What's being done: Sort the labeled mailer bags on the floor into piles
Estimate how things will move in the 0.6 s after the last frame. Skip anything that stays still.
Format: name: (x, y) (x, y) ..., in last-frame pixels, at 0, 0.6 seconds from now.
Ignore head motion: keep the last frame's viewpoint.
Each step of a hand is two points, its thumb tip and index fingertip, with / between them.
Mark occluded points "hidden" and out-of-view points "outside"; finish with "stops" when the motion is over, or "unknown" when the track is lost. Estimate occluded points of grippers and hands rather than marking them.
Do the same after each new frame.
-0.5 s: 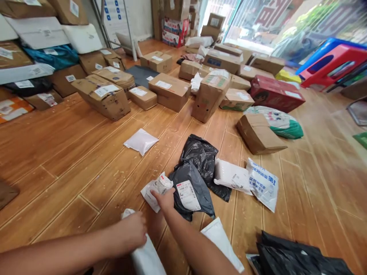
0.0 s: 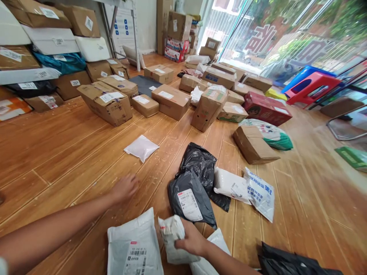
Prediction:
small white mailer with red-marked label: (174, 239) (189, 220)
small pinkish-white mailer bag: (142, 147) (167, 165)
left hand: (135, 185)/(136, 184) (155, 158)/(153, 160)
right hand: (177, 245)/(170, 228) (199, 231)/(187, 219)

